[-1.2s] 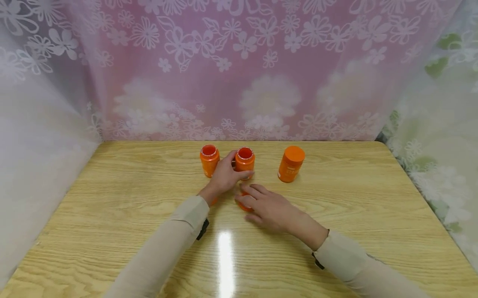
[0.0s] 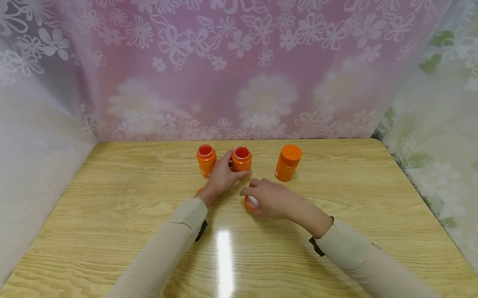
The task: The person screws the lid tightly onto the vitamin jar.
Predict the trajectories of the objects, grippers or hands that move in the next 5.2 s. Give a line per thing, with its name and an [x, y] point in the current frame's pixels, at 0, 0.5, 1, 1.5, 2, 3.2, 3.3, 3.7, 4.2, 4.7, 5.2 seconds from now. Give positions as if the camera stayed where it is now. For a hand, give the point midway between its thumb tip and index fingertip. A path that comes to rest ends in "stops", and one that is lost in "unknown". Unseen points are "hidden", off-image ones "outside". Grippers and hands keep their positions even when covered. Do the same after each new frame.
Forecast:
orange jar lid: [251, 203] [259, 178] [254, 157] [240, 141] [240, 137] [242, 148] stops
right hand: [252, 203] [259, 183] [253, 161] [239, 142] [240, 137] [248, 154] [248, 155] [248, 158] [242, 148] [240, 155] [240, 155]

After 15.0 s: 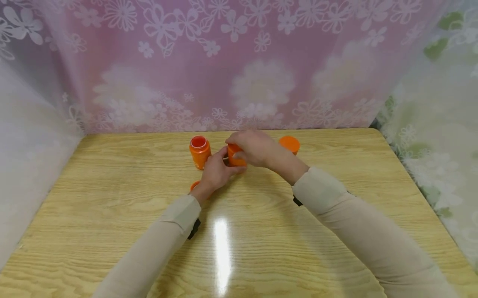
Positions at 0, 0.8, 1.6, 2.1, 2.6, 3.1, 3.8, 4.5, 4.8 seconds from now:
left hand: [247, 160] [244, 157] [196, 149] [199, 156] [209, 150] stops
right hand: [234, 151] [234, 150] [233, 160] [221, 180] [212, 193] [208, 199] [200, 197] stops

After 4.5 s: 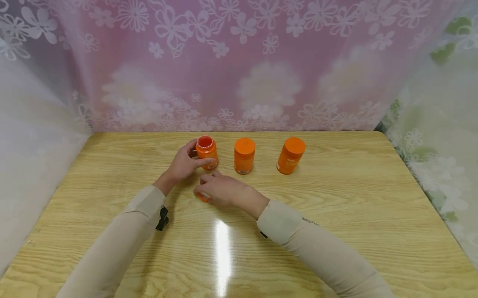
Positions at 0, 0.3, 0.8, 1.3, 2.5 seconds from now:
orange jar lid: [204, 194] [205, 194] [212, 190] [214, 166] [200, 129]
right hand: [208, 196] [208, 196] [216, 193] [212, 171] [198, 130]

